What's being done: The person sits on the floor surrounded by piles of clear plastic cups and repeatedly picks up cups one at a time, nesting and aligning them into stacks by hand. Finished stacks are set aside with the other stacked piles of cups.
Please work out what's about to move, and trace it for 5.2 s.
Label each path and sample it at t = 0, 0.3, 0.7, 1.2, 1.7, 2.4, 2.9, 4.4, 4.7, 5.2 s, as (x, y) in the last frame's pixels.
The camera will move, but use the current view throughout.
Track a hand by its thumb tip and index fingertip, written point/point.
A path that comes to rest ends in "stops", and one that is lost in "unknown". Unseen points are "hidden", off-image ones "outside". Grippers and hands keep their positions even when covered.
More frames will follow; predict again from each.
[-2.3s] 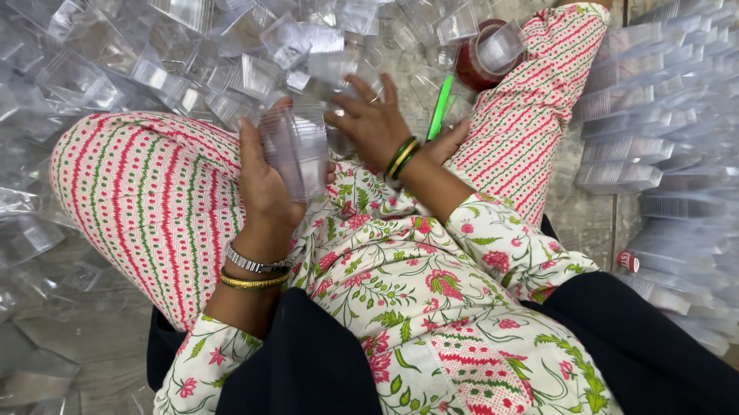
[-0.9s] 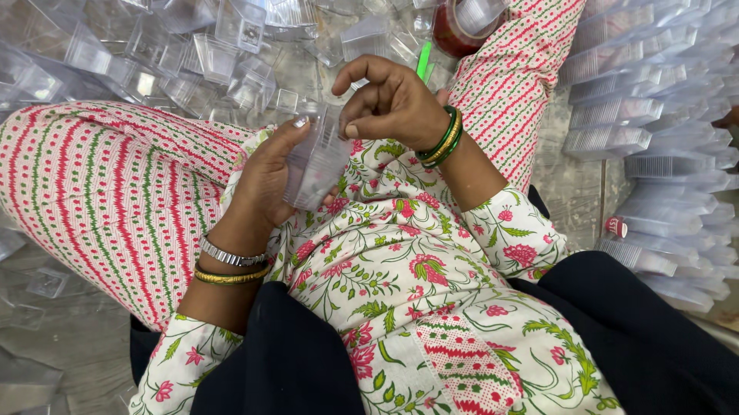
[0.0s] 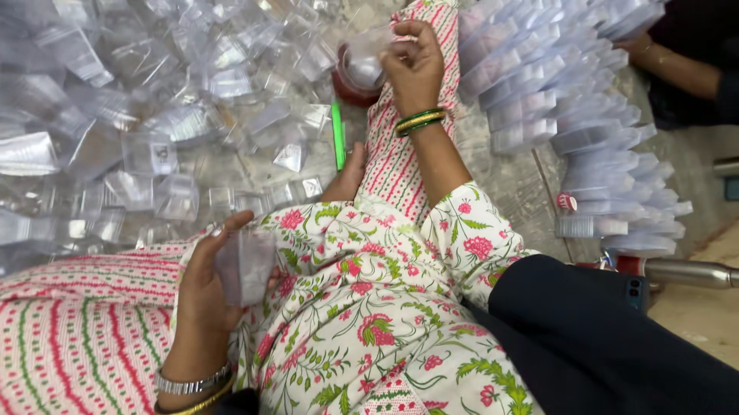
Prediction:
stack of clear plastic cups: (246, 265) (248, 264) (257, 248) (248, 241) (267, 246) (260, 251) (257, 250) (276, 236) (276, 240) (263, 243)
clear plastic cup: (369, 52) (372, 54) (368, 76) stops
clear plastic cup: hidden hidden hidden hidden hidden (289, 133) (291, 153) (280, 209) hidden hidden
clear plastic cup: hidden hidden hidden hidden hidden hidden hidden hidden (283, 192) (333, 125)
left hand: (219, 235)/(251, 216) (222, 233)/(254, 219) (233, 224)/(244, 198) (202, 218)/(241, 196) (239, 218)/(254, 199) (234, 224)/(241, 209) (215, 222)/(242, 205) (278, 228)/(258, 196) (273, 223)/(255, 193) (257, 224)/(236, 201)
right hand: (382, 48)/(396, 22) (390, 48)/(392, 26) (281, 205)/(266, 199) (288, 182)/(279, 153) (282, 184)/(275, 171) (299, 128)/(304, 94) (294, 157)/(287, 147) (294, 196)/(280, 197) (301, 178)/(285, 177) (345, 135)/(342, 120)

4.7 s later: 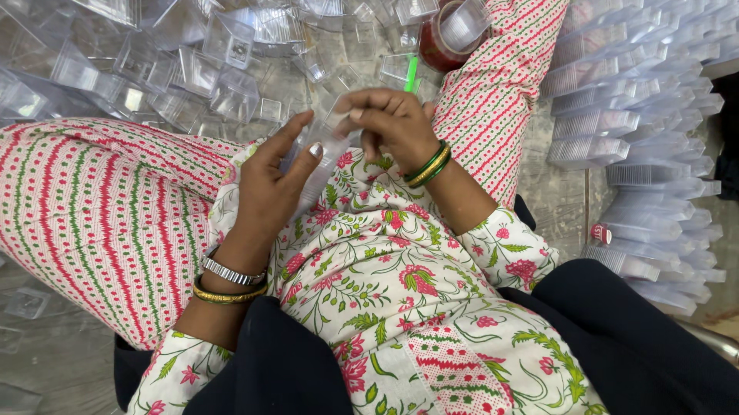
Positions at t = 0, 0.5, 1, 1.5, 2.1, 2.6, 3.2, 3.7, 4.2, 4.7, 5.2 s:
stack of clear plastic cups: (315, 169) (311, 163) (315, 161) (311, 162) (314, 172) (321, 158) (322, 157) (320, 159) (317, 162) (297, 162) (287, 151)
clear plastic cup: (336, 122) (400, 74) (360, 94) hidden hidden hidden hidden hidden hidden hidden hidden
clear plastic cup: hidden (366, 130) (366, 130) (366, 130) (338, 101) (331, 134) (331, 131) (331, 132) (331, 126) hidden hidden
left hand: (319, 150)/(309, 112) (303, 145)/(286, 115) (311, 143)/(301, 113) (305, 136)/(298, 112) (317, 141)/(308, 126) (329, 153)/(316, 107) (325, 149)/(309, 115) (326, 154)/(316, 112) (325, 150)/(311, 110) (255, 117)/(280, 105) (241, 114)/(297, 113)
right hand: (359, 113)/(342, 108) (409, 88)/(411, 71) (378, 93)/(382, 64) (367, 84)/(369, 70) (361, 103)/(355, 88) (349, 126)/(335, 121) (356, 120)/(340, 111) (354, 128)/(337, 123) (363, 114)/(345, 109) (354, 145)/(341, 78) (318, 217)/(328, 93)

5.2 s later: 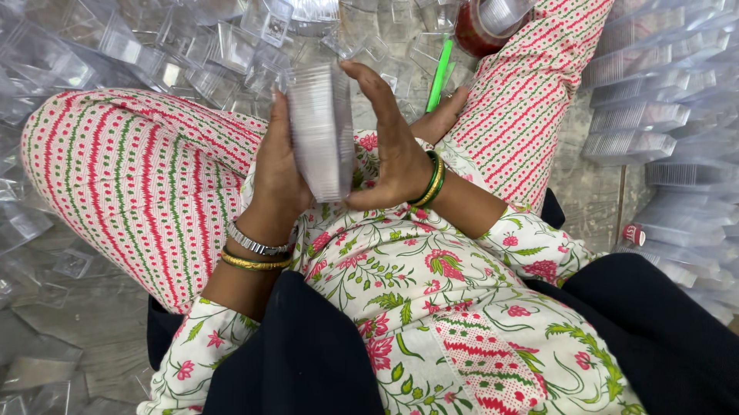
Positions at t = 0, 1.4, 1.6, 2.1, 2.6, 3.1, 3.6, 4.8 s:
stack of clear plastic cups: (320, 133) (635, 120) (608, 160) (632, 164) (644, 165) stops
stack of clear plastic cups: (314, 8) (314, 8) (314, 8) (314, 8) (314, 8) (314, 8) outside (322, 54)
left hand: (273, 96)/(327, 96) (306, 108)/(321, 103) (297, 106)/(314, 102) (292, 108)/(310, 105) (258, 102)/(242, 70) (296, 117)/(288, 90) (294, 117)/(290, 93) (291, 116)/(286, 97)
right hand: (342, 202)/(360, 76) (643, 120)/(640, 115) (637, 162)/(616, 152) (683, 173)/(646, 162) (366, 125)/(357, 94) (347, 64)/(351, 56) (309, 68)/(276, 15) (326, 79)/(345, 51)

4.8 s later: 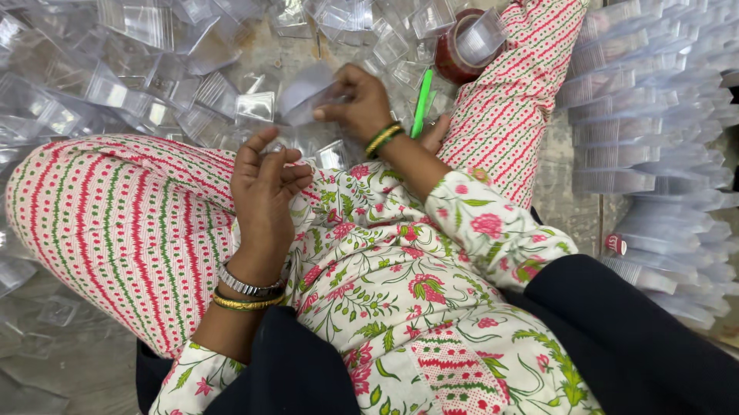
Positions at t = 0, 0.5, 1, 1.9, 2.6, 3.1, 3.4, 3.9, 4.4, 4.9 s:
stack of clear plastic cups: (307, 95) (333, 152) (343, 155) (340, 163) (336, 165) (339, 170) (337, 172) (314, 180) (308, 178) (303, 177)
clear plastic cup: hidden hidden hidden hidden hidden hidden (354, 137) (415, 72) (359, 130) (356, 127)
left hand: (278, 150)/(273, 132) (333, 170)/(320, 123) (340, 177)/(325, 132) (344, 177)/(333, 132) (342, 173)/(327, 132) (344, 174)/(336, 135) (342, 171)/(334, 132) (304, 148)/(286, 134) (292, 144)/(289, 138) (285, 140)/(282, 136)
right hand: (310, 112)/(328, 85) (358, 167)/(350, 140) (363, 145)/(361, 147) (363, 147)/(354, 151) (367, 144)/(354, 156) (372, 144)/(358, 155) (383, 126)/(366, 138) (443, 73)/(438, 65) (372, 124)/(364, 111) (371, 121)/(361, 106)

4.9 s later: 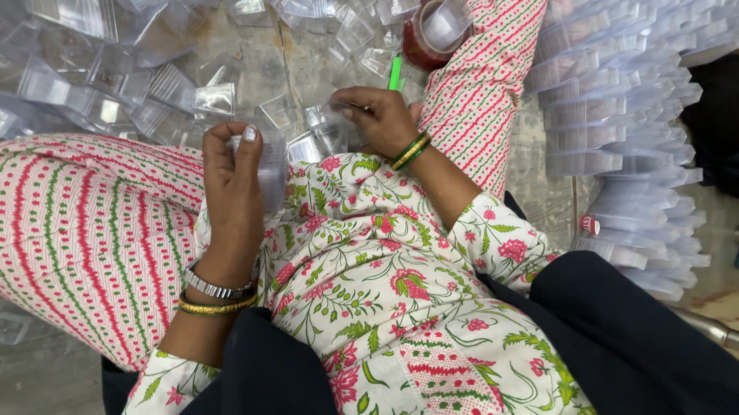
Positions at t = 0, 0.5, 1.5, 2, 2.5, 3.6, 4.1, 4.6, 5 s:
stack of clear plastic cups: (267, 171) (264, 166) (266, 167) (265, 169) (281, 175) (276, 160) (274, 165) (287, 166) (245, 151)
clear plastic cup: hidden (320, 99) (320, 99) (322, 87) (314, 116) (275, 137) hidden hidden hidden
clear plastic cup: hidden hidden hidden hidden hidden (324, 130) (322, 125) (295, 136) hidden
left hand: (250, 134)/(248, 131) (247, 132)/(245, 129) (247, 130)/(247, 128) (253, 127)/(250, 124) (291, 151)/(268, 134) (277, 138)/(250, 101) (273, 137)/(260, 115) (292, 153)/(264, 108) (219, 130)/(203, 96)
right hand: (343, 113)/(332, 98) (350, 110)/(322, 87) (351, 96)/(338, 76) (327, 108)/(317, 95) (344, 114)/(335, 99) (339, 103)/(331, 93) (339, 124)/(332, 112) (327, 110)/(315, 101) (349, 114)/(337, 90)

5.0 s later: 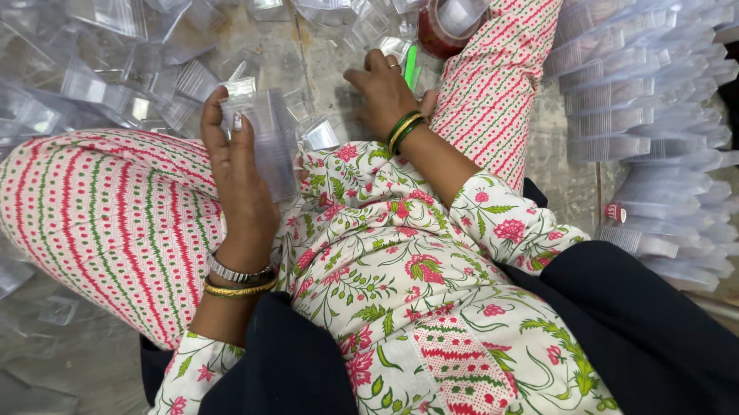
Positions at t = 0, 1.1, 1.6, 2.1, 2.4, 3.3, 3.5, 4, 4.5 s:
stack of clear plastic cups: (266, 144) (275, 147) (264, 150) (300, 168) (306, 171) (308, 169) (308, 172) (305, 171) (302, 163)
clear plastic cup: (318, 135) (318, 135) (327, 130) (327, 95) hidden hidden hidden hidden hidden
clear plastic cup: (395, 50) (395, 50) (395, 50) (395, 50) (389, 50) (318, 131) hidden hidden hidden
left hand: (241, 124)/(225, 92) (219, 123)/(253, 93) (222, 125)/(241, 92) (298, 146)/(288, 118) (293, 145)/(291, 115) (275, 135)/(312, 132) (281, 139)/(304, 117) (272, 138)/(308, 140) (266, 132)/(312, 137)
right hand: (365, 106)/(353, 82) (357, 100)/(359, 63) (346, 108)/(344, 103) (345, 99)/(339, 86) (376, 61)/(376, 37) (330, 115)/(318, 98) (328, 116)/(312, 83) (334, 120)/(320, 72) (323, 180)/(295, 98)

